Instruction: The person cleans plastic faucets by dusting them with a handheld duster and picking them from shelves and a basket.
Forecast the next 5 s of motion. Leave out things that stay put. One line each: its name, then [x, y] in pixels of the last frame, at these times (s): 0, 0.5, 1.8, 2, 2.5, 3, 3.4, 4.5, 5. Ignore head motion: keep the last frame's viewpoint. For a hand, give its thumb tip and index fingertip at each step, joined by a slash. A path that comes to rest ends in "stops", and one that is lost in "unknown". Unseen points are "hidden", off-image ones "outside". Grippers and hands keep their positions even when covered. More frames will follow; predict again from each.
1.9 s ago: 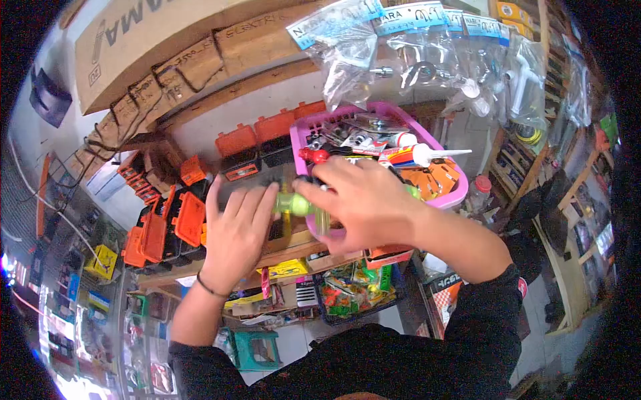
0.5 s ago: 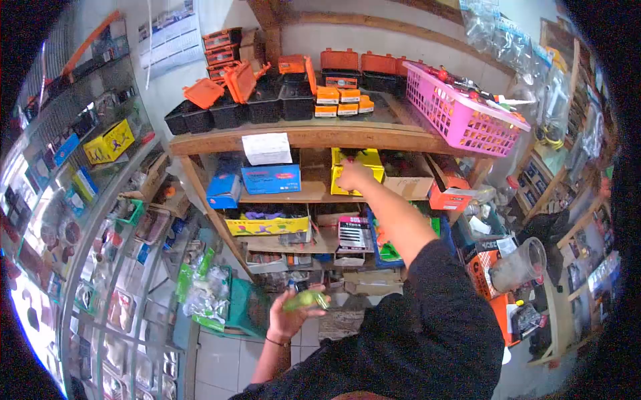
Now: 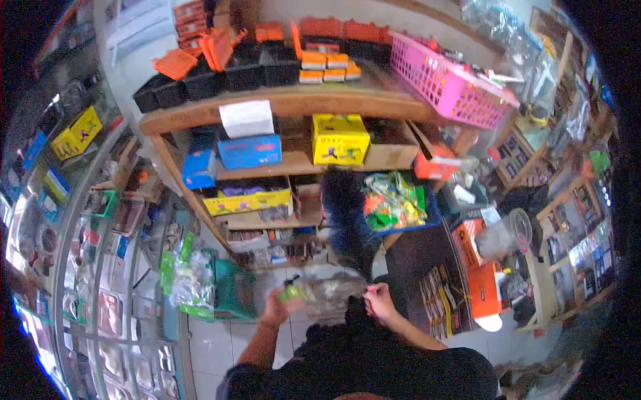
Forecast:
green and black plastic faucets: [292, 292] [319, 215] [400, 213] [403, 223] [388, 230] [409, 225] [388, 236] [392, 229] [406, 225]
black and blue feather duster: [350, 222] [324, 273] [381, 261] [406, 247] [398, 251] [382, 270] [401, 251] [410, 243] [381, 274]
left hand: [280, 288]/[293, 287] [293, 223]/[316, 211] [378, 213]/[400, 207] [380, 207]/[410, 203] [373, 210]/[401, 205] [377, 219]/[406, 210] [372, 215]/[403, 206] [367, 215]/[399, 208] [377, 216]/[406, 208]
right hand: [363, 293]/[370, 288] [379, 311]/[387, 314] [420, 306]/[421, 307] [421, 309]/[424, 311] [425, 304]/[428, 305] [423, 309]/[424, 309] [424, 310]/[425, 311] [427, 306]/[430, 310] [428, 307]/[430, 309]

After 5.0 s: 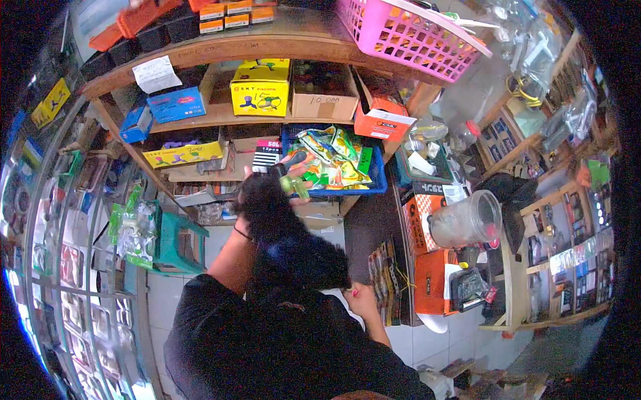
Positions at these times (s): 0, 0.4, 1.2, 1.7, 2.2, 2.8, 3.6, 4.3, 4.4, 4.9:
green and black plastic faucets: [288, 180] [273, 185] [279, 181] [282, 178] [259, 201] [231, 196] [247, 171] [227, 193] [233, 190] [232, 191]
black and blue feather duster: [288, 238] [330, 207] [292, 231] [286, 236] [312, 211] [291, 208] [307, 199] [279, 223] [296, 204] [298, 203]
left hand: [246, 164]/[293, 159] [240, 160]/[291, 157] [230, 170]/[283, 161] [234, 164]/[284, 155] [220, 175]/[270, 163] [204, 174]/[248, 154] [216, 156]/[260, 139] [201, 171]/[245, 153] [206, 171]/[247, 156] [193, 176]/[243, 155]
right hand: [343, 289]/[346, 291] [341, 286]/[345, 289] [341, 291]/[344, 290] [343, 291]/[347, 291] [350, 288]/[354, 289] [343, 277]/[345, 275] [349, 272]/[354, 271] [340, 274]/[344, 272] [339, 274]/[346, 275] [339, 276]/[344, 280]

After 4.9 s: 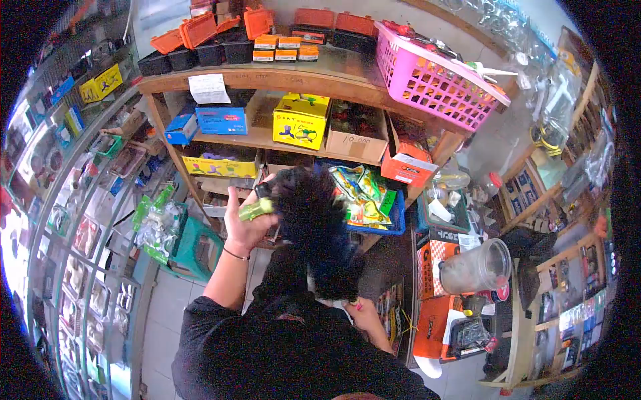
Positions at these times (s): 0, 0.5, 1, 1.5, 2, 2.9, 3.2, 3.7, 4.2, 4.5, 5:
green and black plastic faucets: [260, 204] [266, 199] [256, 199] [248, 199] [268, 190] [202, 179] [136, 221] [126, 215] [163, 208] [197, 219] [265, 229]
black and blue feather duster: [317, 230] [314, 242] [291, 250] [296, 249] [269, 257] [254, 244] [191, 263] [193, 255] [244, 226] [262, 230] [318, 243]
left hand: [229, 183]/[276, 176] [239, 180]/[284, 174] [231, 187]/[268, 178] [230, 182]/[274, 175] [235, 176]/[278, 171] [168, 184]/[206, 172] [117, 223]/[137, 203] [112, 230]/[128, 211] [145, 203]/[166, 189] [177, 214]/[191, 201] [241, 208]/[281, 193]
right hand: [344, 304]/[348, 309] [346, 307]/[350, 310] [326, 313]/[328, 314] [334, 309]/[337, 310] [319, 309]/[323, 309] [294, 306]/[306, 312] [236, 285]/[248, 285] [223, 297]/[235, 299] [255, 295]/[265, 297] [293, 298]/[301, 299] [359, 303]/[371, 309]

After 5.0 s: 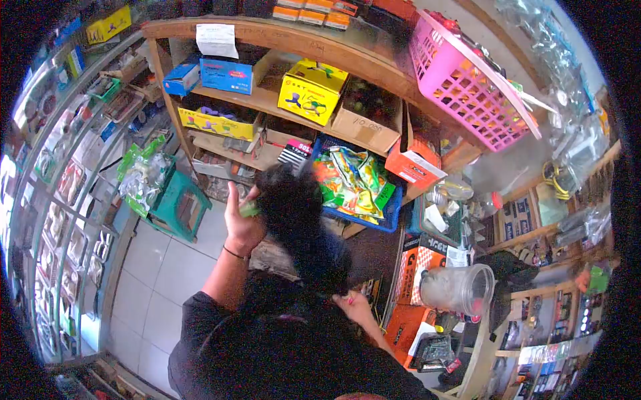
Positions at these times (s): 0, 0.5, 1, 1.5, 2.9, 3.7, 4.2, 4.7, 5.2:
green and black plastic faucets: [249, 208] [290, 177] [253, 179] [224, 181] [124, 175] [142, 163] [153, 156] [153, 162] [147, 173]
black and blue feather duster: [304, 227] [298, 241] [325, 210] [311, 207] [211, 182] [187, 216] [185, 222] [184, 222] [176, 235]
left hand: [226, 180]/[274, 170] [247, 167]/[296, 156] [231, 156]/[276, 145] [194, 167]/[236, 158] [93, 164]/[133, 148] [101, 177]/[140, 156] [108, 174]/[140, 156] [114, 178]/[150, 160] [112, 173]/[146, 158]
right hand: [334, 298]/[345, 306] [356, 297]/[363, 300] [354, 283]/[364, 291] [329, 289]/[339, 295] [229, 265]/[242, 274] [247, 275]/[250, 274] [241, 275]/[255, 281] [243, 275]/[255, 276] [238, 274]/[250, 277]

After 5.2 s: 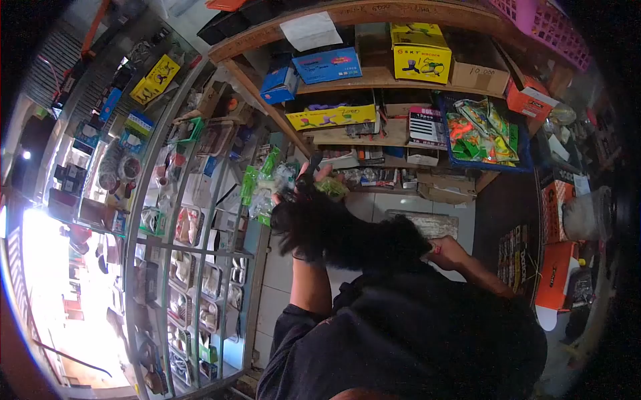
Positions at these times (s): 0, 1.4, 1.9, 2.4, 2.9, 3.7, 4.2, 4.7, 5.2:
green and black plastic faucets: [322, 178] [477, 160] [459, 158] [434, 186] [436, 158] [426, 162] [415, 151] [402, 140] [267, 158]
black and blue feather duster: [346, 235] [499, 201] [486, 208] [465, 196] [486, 180] [473, 181] [447, 202] [416, 200] [362, 151]
left hand: [275, 193]/[314, 164] [468, 157]/[473, 141] [455, 146]/[480, 144] [400, 157]/[443, 123] [393, 141]/[450, 112] [381, 141]/[436, 94] unknown
right hand: [422, 253]/[430, 252] [507, 282]/[513, 289] [512, 289]/[516, 292] [501, 280]/[506, 282] [493, 278]/[499, 284] [490, 277]/[497, 283] [494, 278]/[498, 278] [476, 266]/[481, 264] [399, 229]/[405, 232]

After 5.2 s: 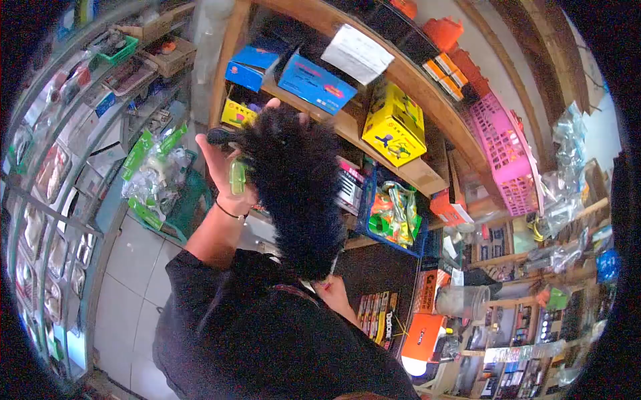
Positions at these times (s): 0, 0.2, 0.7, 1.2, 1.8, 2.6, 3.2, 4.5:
green and black plastic faucets: [235, 165] [228, 145] [280, 134] [273, 139] [290, 144] [379, 193] [459, 226] [424, 174]
black and blue feather duster: [299, 190] [285, 187] [268, 205] [263, 211] [270, 219] [325, 231] [374, 233] [333, 213]
left hand: [194, 134]/[272, 100] [186, 113]/[270, 81] [199, 119]/[286, 88] [199, 119]/[273, 94] [212, 130]/[293, 108] [333, 157]/[388, 168] [448, 195]/[467, 194] [386, 137]/[430, 146]
right hand: [314, 284]/[318, 287] [306, 278]/[313, 281] [313, 286]/[319, 290] [306, 292]/[314, 299] [304, 304]/[315, 310] [346, 305]/[350, 317] [380, 305]/[380, 308] [356, 290]/[358, 294]

